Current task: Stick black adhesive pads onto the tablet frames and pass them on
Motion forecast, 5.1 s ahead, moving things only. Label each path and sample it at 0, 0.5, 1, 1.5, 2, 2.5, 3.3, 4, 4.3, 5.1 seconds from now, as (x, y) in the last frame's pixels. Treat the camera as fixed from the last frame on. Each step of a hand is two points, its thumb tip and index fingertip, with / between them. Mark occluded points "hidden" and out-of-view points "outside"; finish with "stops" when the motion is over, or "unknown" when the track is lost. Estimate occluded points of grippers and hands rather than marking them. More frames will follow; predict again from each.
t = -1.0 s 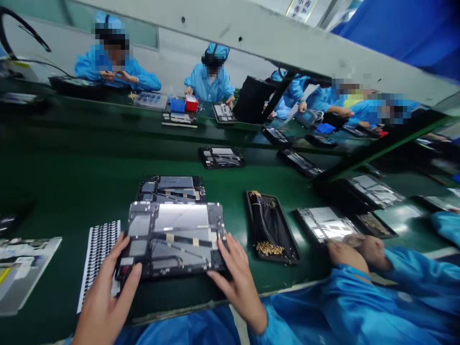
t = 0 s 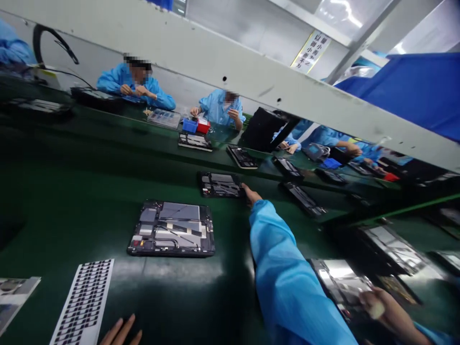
black tablet frame with silver plate: (220, 185) (211, 177) (174, 283) (184, 327) (170, 326) (170, 326) (170, 326) (170, 326) (176, 313) (178, 311)
white sheet of black adhesive pads: (83, 303) (83, 303) (83, 303) (83, 303) (83, 303) (97, 325) (98, 328) (93, 334) stops
right hand: (240, 185)/(243, 186) (232, 176)/(230, 178) (232, 268)/(224, 251) outside/(227, 320) outside/(228, 318) outside outside outside outside outside

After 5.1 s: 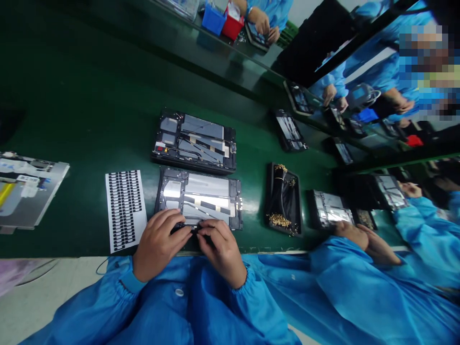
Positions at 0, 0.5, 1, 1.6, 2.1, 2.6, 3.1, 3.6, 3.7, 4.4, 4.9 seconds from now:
left hand: (186, 232)/(190, 230) (188, 230)/(190, 230) (188, 231)/(190, 231) (130, 229)/(120, 204) (127, 228)/(122, 201) unknown
right hand: (200, 234)/(195, 233) (200, 231)/(196, 231) (200, 241)/(193, 229) (147, 227)/(146, 225) (138, 215)/(141, 213) (246, 215)/(243, 216) (219, 239)/(215, 238) (218, 239)/(213, 236) (221, 240)/(217, 237) (222, 240)/(219, 236) (217, 248)/(216, 238)

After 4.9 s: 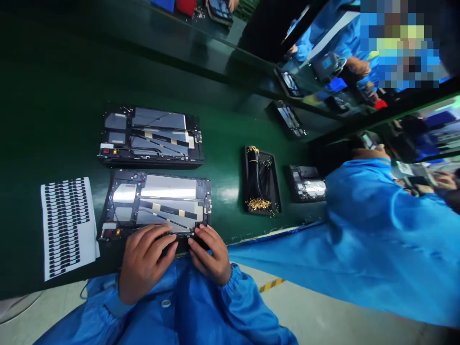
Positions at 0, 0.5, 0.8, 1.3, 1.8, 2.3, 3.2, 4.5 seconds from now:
left hand: (174, 242)/(176, 237) (171, 241)/(175, 237) (174, 241)/(177, 237) (174, 241)/(177, 237) (174, 242)/(177, 237) (174, 242)/(177, 238) (173, 242)/(177, 237) (157, 253)/(162, 255)
right hand: (193, 250)/(187, 240) (195, 247)/(191, 240) (195, 243)/(194, 238) (195, 240)/(193, 238) (191, 240)/(195, 248) (191, 244)/(194, 254) (196, 241)/(195, 245) (194, 254)/(192, 256)

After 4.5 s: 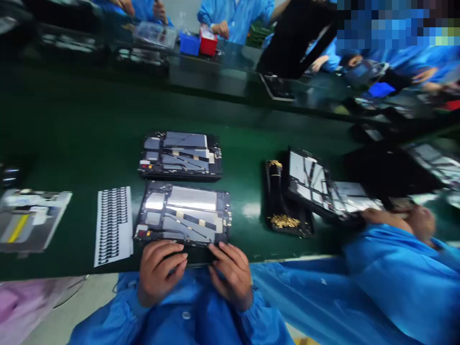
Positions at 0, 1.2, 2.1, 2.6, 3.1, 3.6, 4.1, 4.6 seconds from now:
black tablet frame with silver plate: (184, 215) (189, 219) (187, 220) (174, 151) (175, 152) (175, 153) (175, 150) (172, 152)
white sheet of black adhesive pads: (114, 225) (114, 225) (114, 225) (114, 225) (114, 225) (114, 225) (106, 209) (104, 195)
left hand: (180, 255)/(184, 257) (170, 244)/(149, 222) (166, 249)/(136, 223) (136, 171)/(115, 143) (141, 176)/(128, 155) (140, 175)/(125, 153) (115, 225)/(113, 202) (100, 202)/(103, 185)
right hand: (214, 264)/(212, 264) (213, 249)/(224, 229) (214, 251)/(228, 230) (204, 175)/(218, 151) (204, 177)/(216, 158) stops

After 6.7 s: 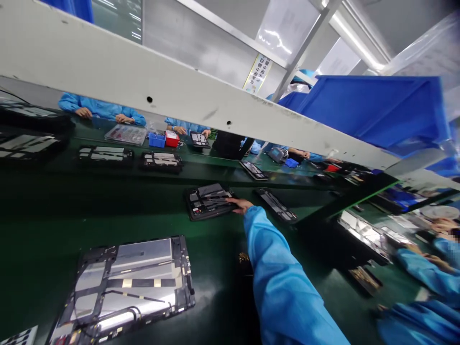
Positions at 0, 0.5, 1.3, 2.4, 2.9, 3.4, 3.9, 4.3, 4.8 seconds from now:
black tablet frame with silver plate: (211, 201) (213, 208) outside outside outside outside outside outside outside
right hand: (229, 195)/(231, 196) (242, 216)/(244, 209) outside outside outside outside outside outside outside

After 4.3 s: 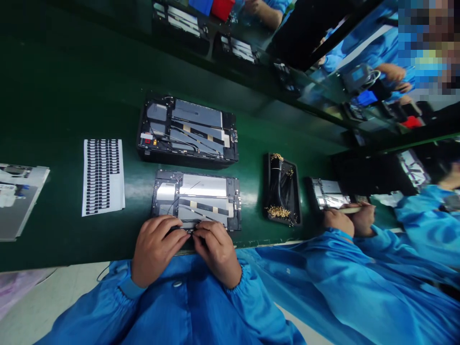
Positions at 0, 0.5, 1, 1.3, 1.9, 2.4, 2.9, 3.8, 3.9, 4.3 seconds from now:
white sheet of black adhesive pads: (103, 176) (103, 176) (103, 180) (110, 197) (108, 197) (105, 188) stops
left hand: (185, 234)/(186, 235) (185, 234)/(184, 234) (108, 212)/(115, 198) (109, 222)/(111, 201) (112, 221)/(111, 197) (135, 232)/(140, 218) (218, 233)/(217, 233) (222, 232)/(221, 233) stops
right hand: (197, 236)/(192, 235) (197, 243)/(191, 231) (182, 245)/(176, 237) (124, 211)/(124, 211) (115, 194)/(116, 193) (234, 232)/(230, 233) (227, 233)/(223, 233) (235, 234)/(231, 231) (232, 235)/(228, 232) (231, 233)/(228, 232)

